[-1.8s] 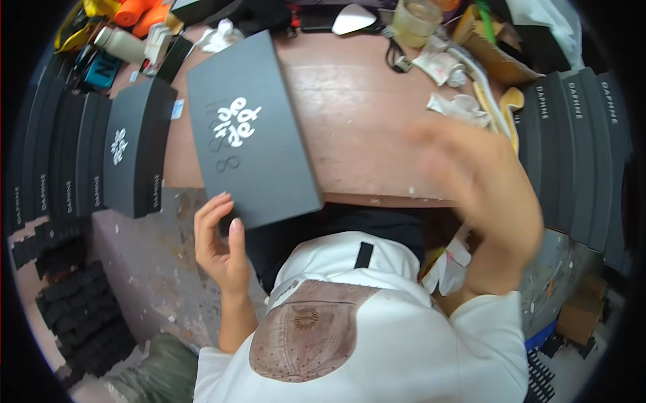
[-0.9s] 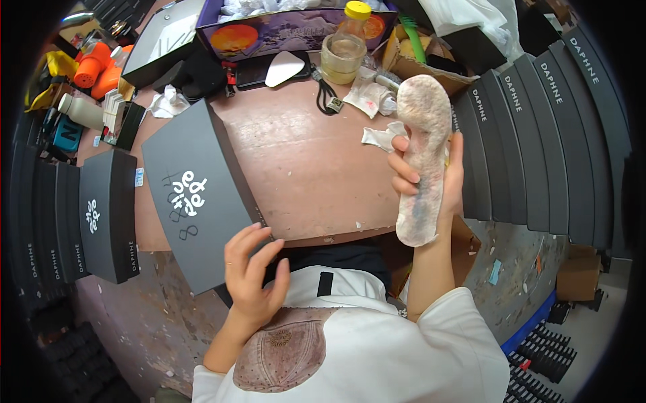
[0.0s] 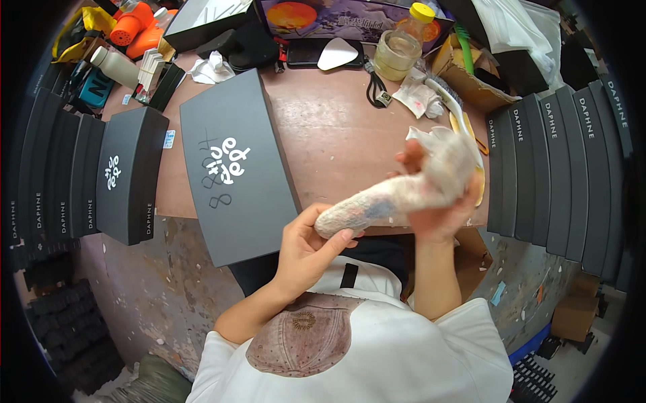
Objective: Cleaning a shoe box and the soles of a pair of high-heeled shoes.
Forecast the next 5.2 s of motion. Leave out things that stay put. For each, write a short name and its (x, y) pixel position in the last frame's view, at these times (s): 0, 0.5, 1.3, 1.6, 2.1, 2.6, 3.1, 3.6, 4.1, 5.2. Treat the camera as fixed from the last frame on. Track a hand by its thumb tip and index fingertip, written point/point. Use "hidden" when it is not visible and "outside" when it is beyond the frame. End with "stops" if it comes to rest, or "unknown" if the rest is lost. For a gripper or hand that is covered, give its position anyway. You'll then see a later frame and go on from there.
dark grey shoe box lid with marker writing: (238, 169) (238, 169) (235, 166) (235, 164) (236, 166) (237, 169) (229, 157) (229, 182) (236, 178) (242, 183)
stained fleece insole with yellow back: (404, 191) (331, 227) (427, 0) (432, 8) (542, 77) (452, 6) (213, 190) (209, 138) (203, 134) (219, 153)
plastic bottle with yellow cap: (415, 26) (415, 26) (415, 26) (414, 25) (559, 27) (413, 29) stops
left hand: (352, 234)/(352, 215) (318, 219)/(317, 190) (308, 215)/(298, 190) (317, 215)/(306, 190) (320, 220)/(311, 196) (304, 232)/(303, 205) (244, 242)/(233, 227) (247, 252)/(243, 235) stops
right hand: (480, 172)/(429, 144) (358, 232)/(320, 212) (427, 4)/(436, 4) (410, 16)/(434, 13) (556, 72)/(545, 55) (427, 6)/(450, 9) (230, 205)/(207, 185) (222, 139)/(214, 135) (220, 141)/(215, 131) (240, 183)/(234, 176)

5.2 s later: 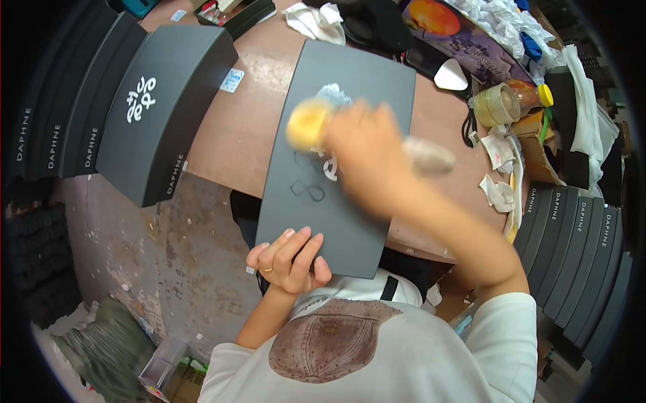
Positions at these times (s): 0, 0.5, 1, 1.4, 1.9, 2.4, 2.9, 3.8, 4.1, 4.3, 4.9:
dark grey shoe box lid with marker writing: (333, 173) (335, 160) (333, 162) (330, 159) (325, 186) (331, 146) (326, 142) (334, 147) (331, 155) (331, 163) (325, 170)
stained fleece insole with yellow back: (318, 127) (341, 76) (318, 70) (316, 206) (267, 157) (277, 189) (266, 175) (281, 171) (285, 191) (347, 75) (323, 71)
left hand: (320, 258)/(318, 239) (319, 263)/(318, 243) (318, 259)/(319, 240) (273, 231)/(240, 205) (277, 233)/(242, 202) (272, 244)/(238, 212) (273, 242)/(236, 211) (273, 244)/(237, 213) (273, 247)/(237, 219) (276, 245)/(236, 216) (268, 247)/(231, 215)
right hand: (333, 173)/(331, 163) (348, 107)/(351, 103) (336, 89)/(332, 81) (346, 212)/(334, 205) (292, 165)/(290, 157) (298, 197)/(297, 190) (288, 187)/(293, 181) (313, 183)/(311, 181) (319, 178)/(324, 172) (343, 135)/(349, 130) (322, 110)/(328, 105)

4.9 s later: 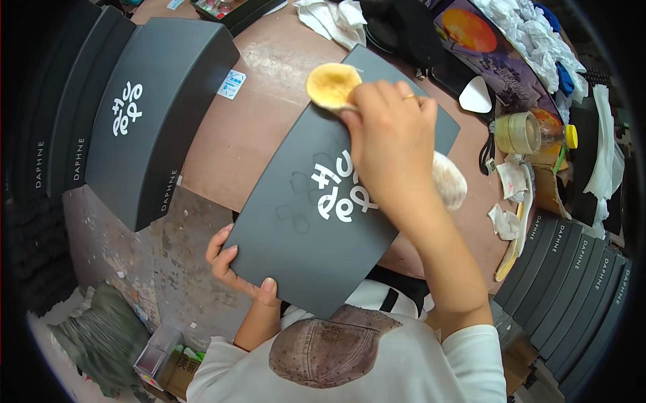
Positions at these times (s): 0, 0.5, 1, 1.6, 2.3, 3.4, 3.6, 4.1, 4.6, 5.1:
dark grey shoe box lid with marker writing: (331, 191) (325, 173) (344, 185) (344, 185) (352, 206) (323, 117) (257, 119) (106, 219) (135, 248) (155, 290)
stained fleece insole with yellow back: (339, 91) (460, 135) (444, 280) (457, 254) (422, 239) (469, 209) (550, 198) hidden hidden hidden
left hand: (269, 280)/(230, 245) (263, 270)/(230, 242) (436, 265)/(433, 224) (405, 276)/(406, 260) (305, 271)/(277, 221) (285, 308)/(267, 208) (229, 332)/(194, 226) (146, 326)/(138, 297) (139, 277)/(144, 256) (159, 314)/(165, 299)
right hand: (335, 137)/(343, 134) (476, 111)/(456, 103) (460, 259)/(446, 254) (452, 270)/(450, 244) (434, 231)/(425, 216) (484, 204)/(477, 180) (539, 214)/(547, 207) (471, 231)/(482, 213) (115, 197)/(106, 157) (128, 165)/(113, 118)

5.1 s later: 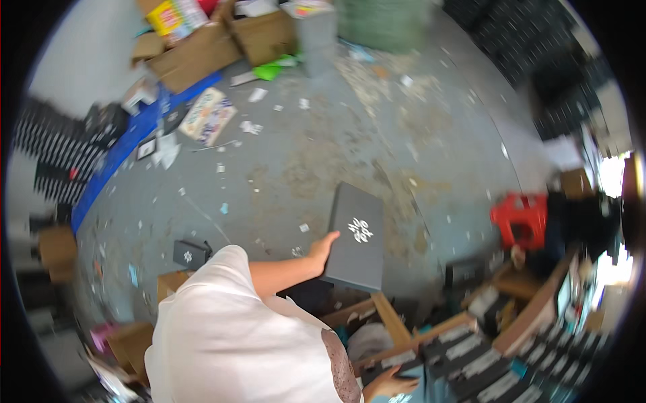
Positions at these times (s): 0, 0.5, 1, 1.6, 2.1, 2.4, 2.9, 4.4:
dark grey shoe box lid with marker writing: (356, 237) (261, 181) (255, 141) (142, 153) (90, 171) (76, 204) (84, 167) (36, 181)
left hand: (338, 233)/(342, 243) (248, 188)/(261, 193) (245, 141)/(257, 151) (139, 159)/(149, 156) (96, 200)/(105, 200) (129, 292)/(131, 288) (70, 243)/(72, 244) (39, 210)/(41, 209)
right hand: (402, 365)/(421, 380) (423, 310)/(439, 309) (410, 187)/(408, 187) (203, 97)/(219, 106) (91, 158)/(97, 159) (75, 195)/(80, 190) (86, 166)/(88, 158) (37, 179)/(39, 176)

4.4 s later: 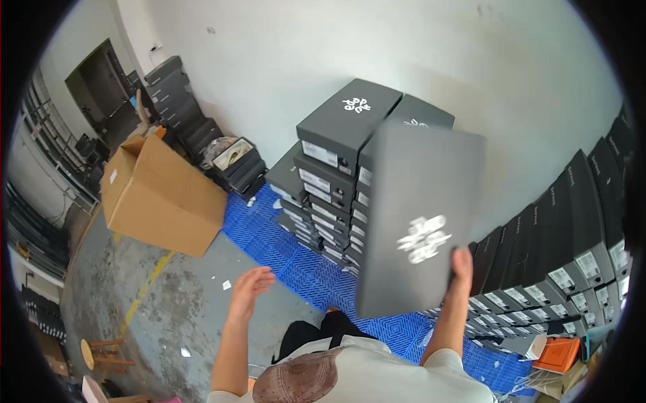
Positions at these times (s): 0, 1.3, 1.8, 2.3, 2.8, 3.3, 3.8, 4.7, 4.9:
dark grey shoe box lid with marker writing: (419, 217) (491, 165) (497, 164) (491, 170) (428, 154) (427, 154) (423, 153) hidden hidden
dark grey shoe box lid with white logo: (422, 114) (420, 149) (426, 149) (356, 65) (277, 113) (271, 153) (396, 288) hidden hidden
left hand: (261, 269)/(271, 269) (399, 130)/(398, 142) (403, 132)/(399, 138) (313, 51)/(328, 55) (237, 123)/(255, 118) (232, 166)/(249, 165) (330, 277)/(353, 254) outside unknown
right hand: (452, 252)/(447, 233) (483, 192)/(474, 183) (497, 178)/(479, 165) (504, 190)/(484, 184) (459, 147)/(464, 172) (456, 152)/(466, 166) (415, 349)/(398, 320) unknown

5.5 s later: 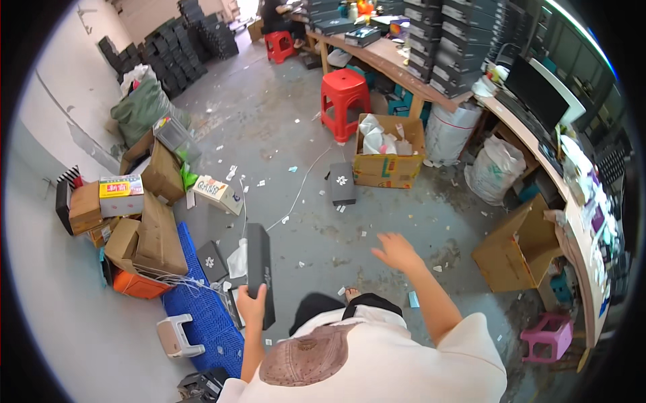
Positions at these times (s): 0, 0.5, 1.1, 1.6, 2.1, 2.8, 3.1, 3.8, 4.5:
dark grey shoe box lid with white logo: (259, 274) (223, 145) (277, 75) (322, 24) (333, 24) stops
left hand: (262, 287)/(250, 289) (226, 164)/(219, 156) (273, 79)/(271, 74) (317, 27)/(316, 23) (331, 49)/(332, 42) (341, 80)/(337, 81) (333, 63)/(330, 64) (339, 65)/(341, 66) (341, 30)/(337, 31)
right hand: (372, 254)/(378, 240) (313, 168)/(319, 164) (318, 79)/(323, 80) (344, 114)/(347, 121) (321, 127)/(320, 134) (341, 118)/(344, 125) (349, 109)/(350, 114) (356, 100)/(358, 104) (356, 85)/(355, 87)

